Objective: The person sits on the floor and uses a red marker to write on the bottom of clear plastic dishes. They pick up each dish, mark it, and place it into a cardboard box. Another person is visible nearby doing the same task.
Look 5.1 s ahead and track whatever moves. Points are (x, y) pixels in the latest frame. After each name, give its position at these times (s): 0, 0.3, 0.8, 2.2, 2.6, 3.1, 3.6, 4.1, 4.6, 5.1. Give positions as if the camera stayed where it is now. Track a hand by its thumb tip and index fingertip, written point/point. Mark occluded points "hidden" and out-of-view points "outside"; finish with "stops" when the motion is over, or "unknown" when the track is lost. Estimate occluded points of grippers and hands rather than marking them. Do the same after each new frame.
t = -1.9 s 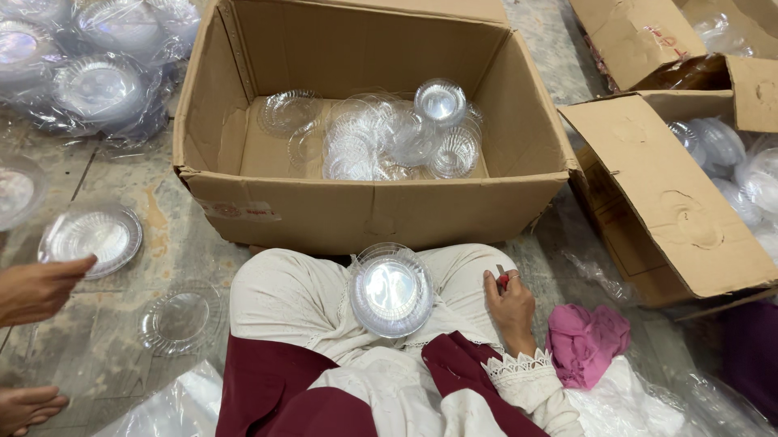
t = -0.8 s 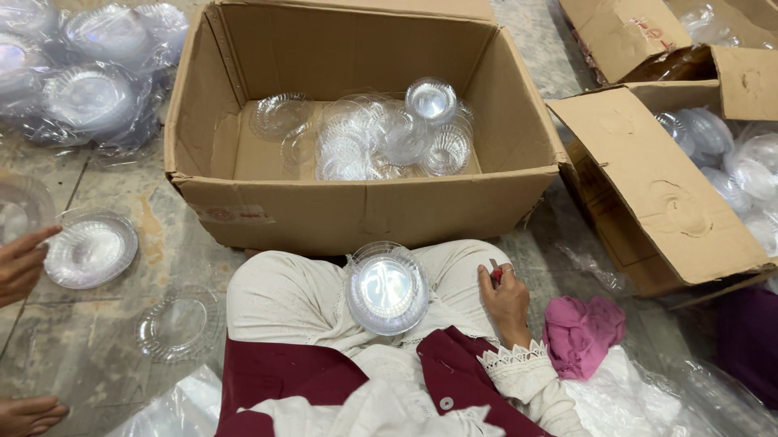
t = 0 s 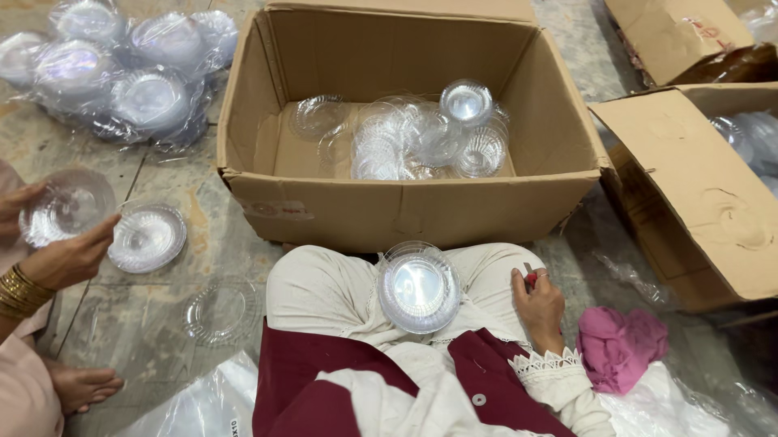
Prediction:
small red-handled tool: (530, 277) (532, 278) (532, 278) (489, 294) (495, 285) (464, 283) (464, 286) (459, 293) (455, 292) (440, 290)
clear fluted plastic plate: (418, 286) (418, 286) (418, 286) (420, 261) (380, 258) (387, 284) (390, 276) (390, 265) (388, 256) (381, 244)
left hand: (92, 218)/(113, 198) (98, 221)/(118, 200) (361, 273)/(364, 259) (409, 307)/(390, 267) (369, 278)/(371, 261) (371, 293)/(379, 285) (373, 288)/(382, 277) (379, 288)/(382, 274) (380, 286)/(380, 268) (380, 277)/(378, 256)
right hand: (510, 264)/(526, 272) (511, 263)/(528, 271) (513, 263)/(529, 271) (467, 285)/(466, 290) (478, 290)/(483, 269) (445, 345)/(462, 288) (442, 336)/(467, 296) (434, 328)/(449, 291) (426, 321)/(451, 292) (418, 304)/(436, 288)

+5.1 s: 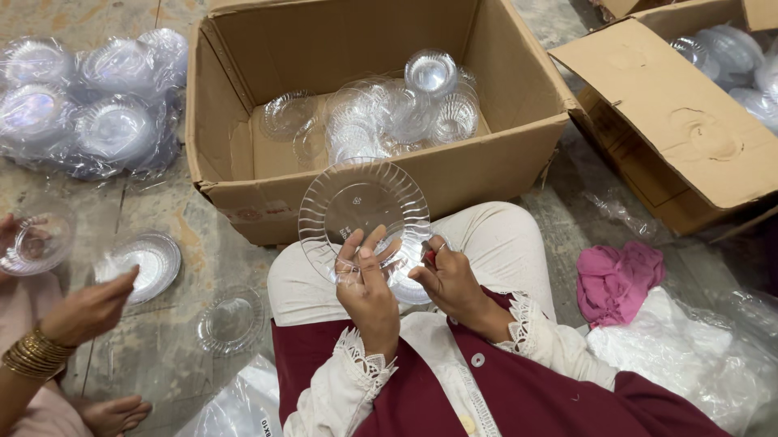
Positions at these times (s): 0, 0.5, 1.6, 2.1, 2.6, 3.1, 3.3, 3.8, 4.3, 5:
small red-handled tool: (429, 256) (448, 226) (443, 263) (443, 267) (466, 245) (465, 268) (461, 274) (474, 268) (467, 269) (450, 275)
clear fluted plastic plate: (363, 223) (373, 224) (378, 251) (373, 244) (371, 233) (394, 234) (370, 237) (384, 272) (385, 269) (370, 249)
left hand: (367, 254)/(362, 236) (375, 249)/(378, 234) (355, 261)/(366, 254) (353, 258)/(362, 249) (355, 254)/(363, 241) (388, 275)/(368, 250) (366, 267)/(362, 252) (365, 286)/(368, 274) (367, 284)/(369, 272) (354, 273)/(357, 258)
right hand: (409, 273)/(425, 256) (429, 226)/(430, 233) (431, 302)/(441, 267) (422, 300)/(442, 269) (439, 253)/(442, 247) (443, 269)/(444, 270) (442, 277)/(445, 272) (463, 321)/(464, 267) (464, 312)/(468, 278) (441, 319)/(448, 291)

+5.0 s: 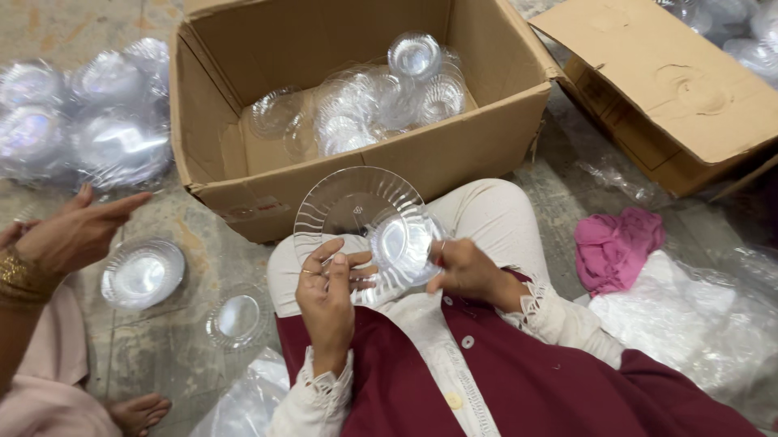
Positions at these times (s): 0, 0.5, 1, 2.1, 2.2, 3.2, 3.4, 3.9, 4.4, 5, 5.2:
small red-handled tool: (438, 252) (472, 232) (477, 224) (470, 238) (462, 238) (463, 225) (464, 226) (495, 226) (470, 229) (519, 212) (519, 212)
clear fluted plastic plate: (362, 235) (397, 247) (400, 219) (400, 227) (395, 230) (227, 314) stops
clear fluted plastic plate: hidden hidden hidden hidden hidden (405, 246) (405, 246) (382, 237) (396, 234) (448, 198) (445, 199)
clear fluted plastic plate: hidden hidden hidden hidden hidden hidden hidden (384, 240) (409, 251) (348, 246) (382, 249)
left hand: (340, 257)/(343, 244) (350, 253)/(362, 246) (341, 257)/(359, 244) (356, 263)/(364, 257) (343, 262)/(349, 260) (269, 272)/(256, 269) (370, 228)/(353, 213) (341, 230)/(343, 232) (345, 237)/(352, 240) (308, 253)/(314, 257) (342, 248)/(339, 249)
right hand: (431, 296)/(438, 269) (448, 240)/(450, 247) (453, 229)/(457, 232) (446, 241)/(451, 243) (443, 242)/(444, 246) (446, 230)/(452, 228) (447, 229)/(454, 225) (476, 226)/(478, 229) (454, 230)/(444, 237) (498, 204)/(493, 207) (497, 206)/(492, 208)

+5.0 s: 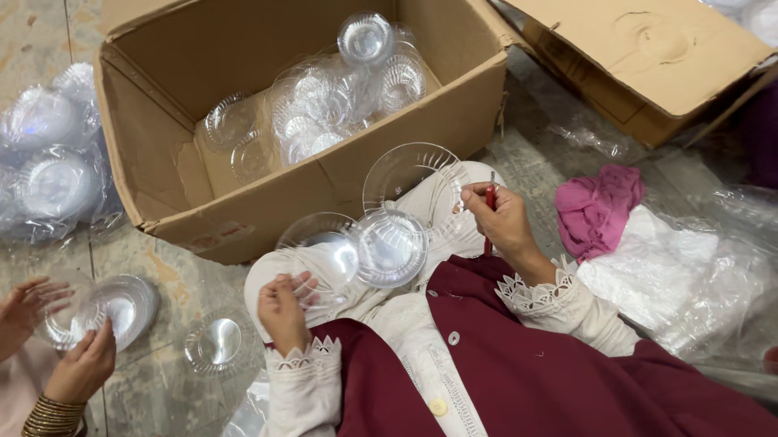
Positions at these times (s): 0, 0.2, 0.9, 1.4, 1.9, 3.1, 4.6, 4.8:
small red-handled tool: (490, 199) (490, 199) (459, 216) (418, 231) (419, 234) (385, 289) (394, 241) (391, 246)
clear fluted plastic plate: (416, 194) (413, 197) (338, 261) (348, 267) (345, 256) (310, 237) (316, 248) (313, 243)
clear fluted plastic plate: (321, 261) (357, 257) (380, 251) stops
left hand: (281, 275)/(288, 276) (316, 263)/(314, 263) (325, 282)/(335, 271) (329, 288)/(340, 279) (328, 281)/(337, 270) (317, 265)/(318, 247) (296, 272)/(306, 257) (297, 272)/(305, 256)
right hand: (467, 194)/(463, 197) (466, 197)/(462, 199) (454, 240)/(439, 201) (420, 289)/(427, 234) (416, 286)/(424, 238) (380, 303)/(388, 278) (376, 289)/(393, 247) (371, 289)/(389, 245)

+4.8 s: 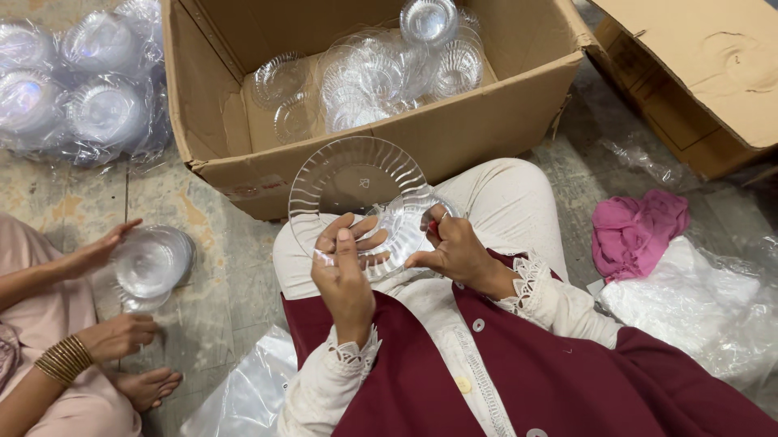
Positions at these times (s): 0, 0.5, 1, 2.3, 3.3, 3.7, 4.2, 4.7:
small red-handled tool: (433, 227) (431, 224) (462, 211) (458, 221) (451, 208) (439, 221) (448, 214) (447, 218)
clear fluted plastic plate: (359, 209) (360, 209) (389, 199) (368, 199) (376, 205) (364, 205) (373, 208) (371, 210)
left hand: (342, 234)/(350, 220) (346, 235)/(351, 219) (361, 231)/(367, 218) (360, 226)/(370, 220) (367, 228)/(380, 223) (361, 228)/(374, 223) (368, 234)/(381, 226) (367, 236)/(379, 227)
right hand: (406, 265)/(429, 226) (409, 251)/(427, 234) (437, 214)/(441, 218) (432, 256)/(449, 206) (436, 246)/(447, 210) (424, 235)/(438, 224) (433, 249)/(446, 218) (426, 259)/(446, 221)

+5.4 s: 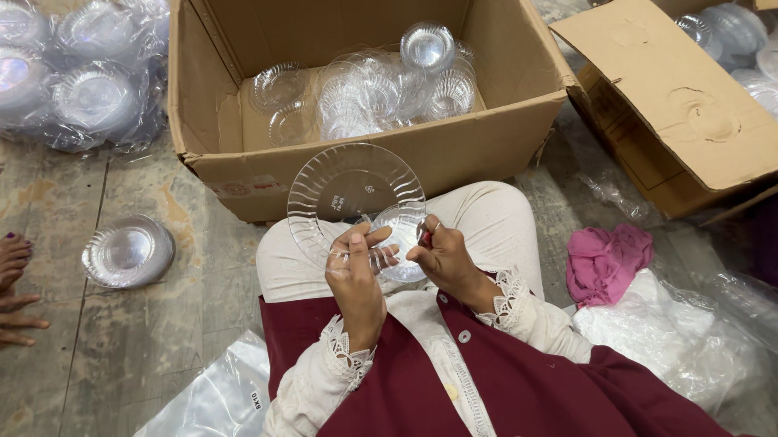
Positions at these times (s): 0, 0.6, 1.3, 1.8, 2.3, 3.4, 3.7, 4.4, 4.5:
small red-handled tool: (425, 239) (424, 233) (417, 232) (407, 251) (447, 229) (452, 235) (436, 226) (460, 188) (450, 188)
clear fluted plastic plate: (356, 211) (353, 212) (347, 214) (344, 212) (369, 224) (204, 246) (174, 306) (195, 278) (195, 278)
left hand: (354, 236)/(367, 226) (353, 237)/(366, 227) (351, 239)/(362, 225) (354, 240)/(364, 226) (360, 249)/(373, 244) (192, 265)/(185, 255) (167, 305)/(160, 309) (261, 259)/(245, 250) (332, 233)/(320, 217)
right hand: (407, 258)/(422, 238) (400, 261)/(420, 232) (397, 255)/(410, 230) (389, 267)/(402, 246) (433, 269)/(449, 234) (430, 246)/(446, 239) (417, 232)/(435, 232) (436, 196)/(456, 192) (428, 198)/(448, 194)

